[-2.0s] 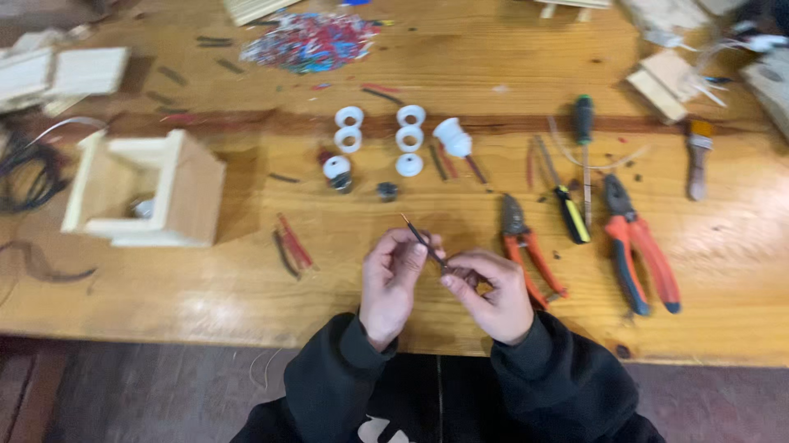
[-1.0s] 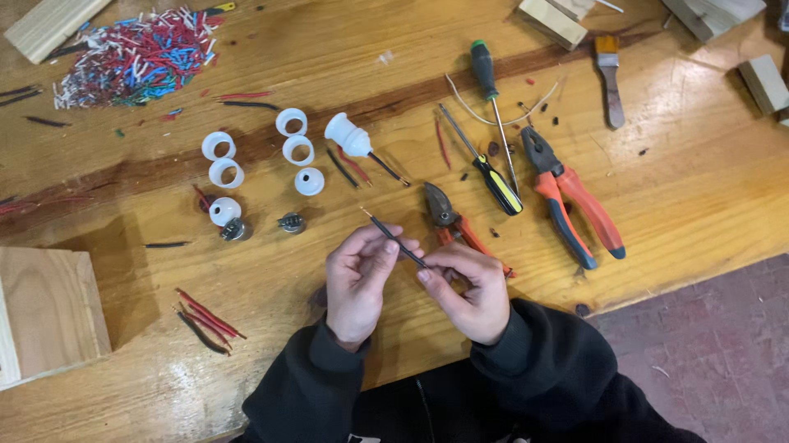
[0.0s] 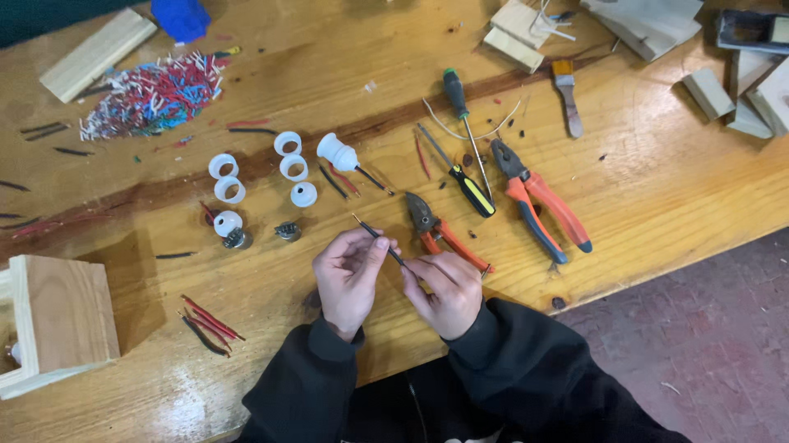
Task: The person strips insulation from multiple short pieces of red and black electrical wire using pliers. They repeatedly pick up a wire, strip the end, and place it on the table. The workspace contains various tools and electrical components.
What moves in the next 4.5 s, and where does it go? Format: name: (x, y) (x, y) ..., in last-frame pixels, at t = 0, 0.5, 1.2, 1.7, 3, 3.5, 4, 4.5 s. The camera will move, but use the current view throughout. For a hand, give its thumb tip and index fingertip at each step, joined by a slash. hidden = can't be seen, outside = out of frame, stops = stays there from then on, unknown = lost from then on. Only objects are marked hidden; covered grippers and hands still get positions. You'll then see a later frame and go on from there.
short black wire: (383, 245) (404, 227) (460, 222) (453, 218) hidden hidden hidden hidden
orange and grey combination pliers: (528, 190) (528, 190) (527, 190) (548, 201) (496, 248) (498, 247) (501, 249) (501, 235)
left hand: (387, 239)/(384, 230) (410, 214)/(407, 213) (470, 224)/(471, 216) (455, 223)/(462, 218) (458, 269)/(469, 256) (458, 259)/(462, 252) (467, 262)/(469, 258) (459, 255)/(467, 241)
right hand: (403, 265)/(403, 266) (428, 267)/(434, 269) (513, 222)/(540, 208) (525, 214)/(522, 221) (503, 229)/(527, 255) (509, 235)/(518, 228) (492, 238)/(498, 214) (492, 225)/(502, 209)

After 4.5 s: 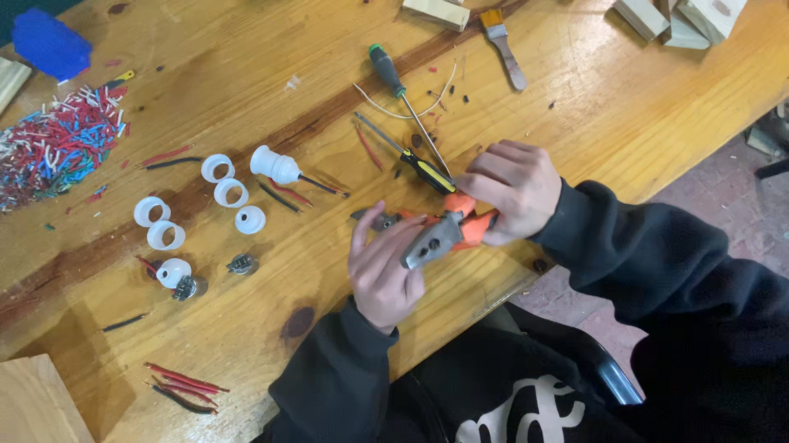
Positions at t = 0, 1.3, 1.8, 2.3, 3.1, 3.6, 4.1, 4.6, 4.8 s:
short black wire: hidden (408, 202) (409, 218) hidden hidden hidden hidden hidden hidden
orange and grey combination pliers: (465, 219) (487, 188) (491, 220) (470, 220) stops
left hand: (425, 255)/(431, 235) (394, 217)/(393, 189) (404, 225)/(419, 207) (421, 247)/(431, 228) (424, 255)/(436, 239) stops
right hand: (453, 211)/(459, 191) (508, 225)/(459, 209) (499, 240)/(452, 190) (472, 240)/(444, 185) (473, 242)/(444, 190) (473, 236)/(449, 192) (471, 228)/(446, 189) (477, 235)/(455, 190) (473, 215)/(452, 191)

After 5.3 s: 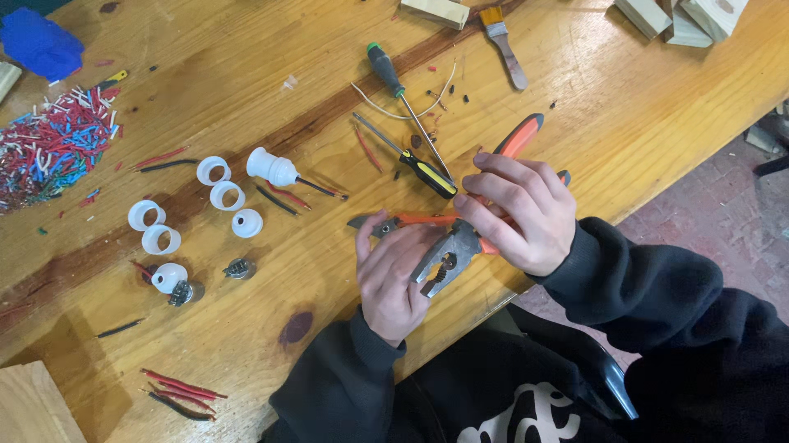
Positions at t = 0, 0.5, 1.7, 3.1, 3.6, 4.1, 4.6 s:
short black wire: hidden hidden hidden hidden (423, 223) (415, 236) (393, 225)
orange and grey combination pliers: (476, 230) (476, 232) (475, 221) (476, 222) (489, 169) (495, 168) (504, 141)
left hand: (426, 266)/(438, 248) (428, 265)/(438, 250) (423, 249)/(435, 244) (447, 252)/(455, 248) (429, 229)/(438, 221) (413, 223)/(427, 217) (397, 219)/(397, 206)
right hand: (474, 217)/(452, 196) (480, 248)/(453, 198) (457, 221)/(463, 190) (451, 223)/(466, 207) (469, 197)/(465, 183) (508, 199)/(470, 179) (496, 168)/(496, 122)

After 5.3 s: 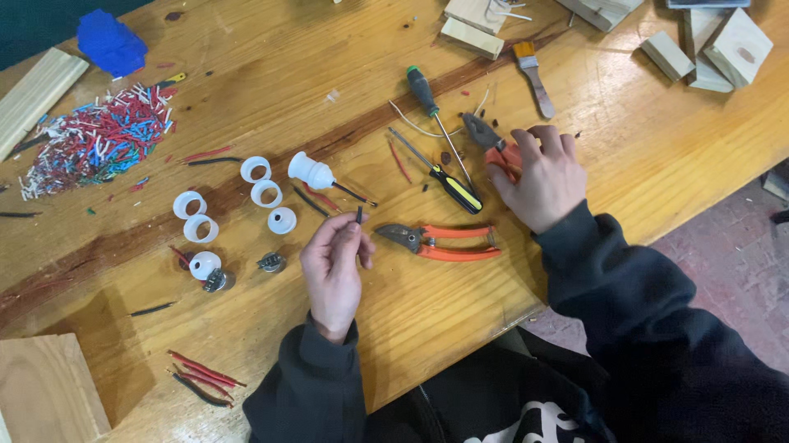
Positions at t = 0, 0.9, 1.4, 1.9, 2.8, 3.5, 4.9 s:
short black wire: (359, 224) (377, 232) (381, 230) (399, 244) (384, 253) hidden (404, 305)
orange-handled shears: (433, 242) (459, 229) (475, 206) (465, 248) (448, 251) (445, 255) (464, 277)
left hand: (355, 225)/(366, 217) (372, 230)/(379, 220) (378, 232)/(385, 222) (411, 249)/(407, 238) (399, 243)/(399, 236) (399, 243)/(401, 242) (425, 279)/(433, 302)
right hand: (493, 171)/(515, 137) (464, 256)/(467, 179) (461, 241)/(464, 163) (453, 247)/(449, 231) (440, 261)/(450, 248) (435, 264)/(445, 251) (449, 282)/(461, 279)

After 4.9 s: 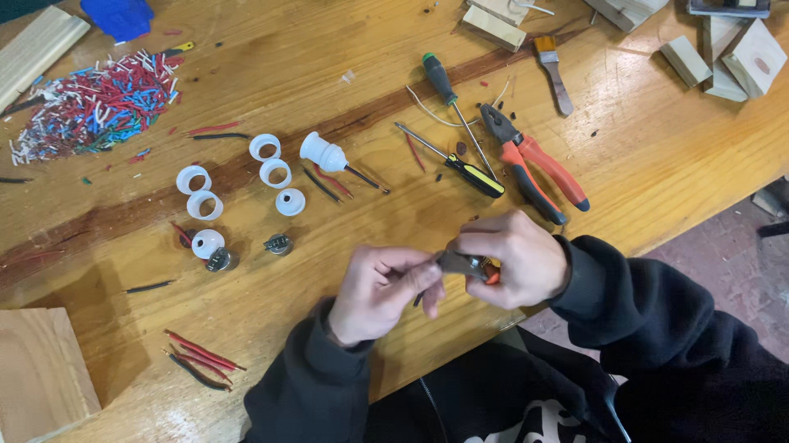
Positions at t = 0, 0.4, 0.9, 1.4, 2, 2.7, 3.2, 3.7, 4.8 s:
short black wire: (422, 293) (425, 300) (429, 310) hidden hidden hidden hidden hidden hidden
orange-handled shears: (481, 268) (467, 251) (480, 273) (468, 252) (475, 250) (492, 266) (474, 257) stops
left hand: (445, 267)/(451, 291) (426, 245)/(427, 247) (447, 290)/(459, 293) (429, 249)/(431, 248) (445, 252)/(436, 243) (454, 282)/(463, 279) (439, 253)/(445, 251) (446, 253)/(438, 247) (437, 249)/(440, 246)
right hand: (465, 272)/(478, 270) (458, 251)/(463, 245) (461, 278)/(460, 268) (458, 253)/(469, 248) (470, 254)/(477, 249) (479, 276)/(476, 277) (466, 266)/(469, 253) (466, 263)/(477, 258) (470, 265)/(476, 255)

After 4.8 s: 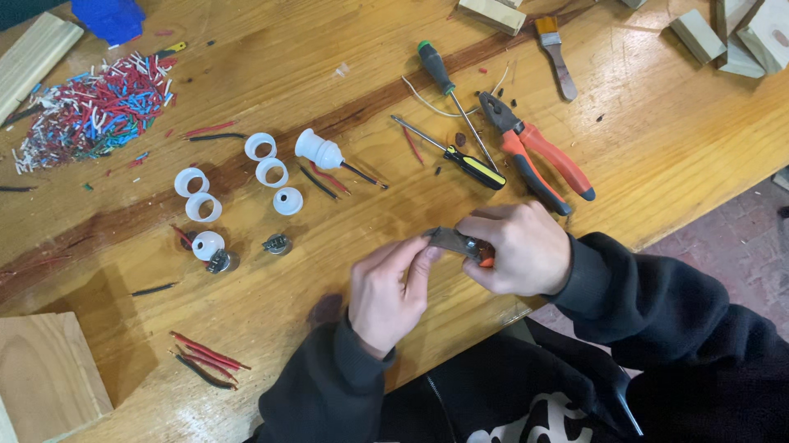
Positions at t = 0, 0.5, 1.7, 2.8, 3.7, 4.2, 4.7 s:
short black wire: hidden hidden (431, 246) (416, 228) (411, 249) hidden hidden
orange-handled shears: (475, 249) (478, 249) (483, 227) (480, 234) (468, 244) (464, 248) (465, 253)
left hand: (433, 246)/(437, 243) (433, 247)/(442, 246) (434, 253)/(414, 193) (417, 237)/(406, 235) (429, 237)/(430, 228) (428, 239)/(426, 233) (425, 243)/(433, 243)
right hand: (469, 260)/(475, 250) (472, 260)/(489, 254) (473, 239)/(475, 236) (471, 244)/(479, 245) (451, 253)/(470, 250) (451, 257)/(469, 254) (457, 262)/(473, 258)

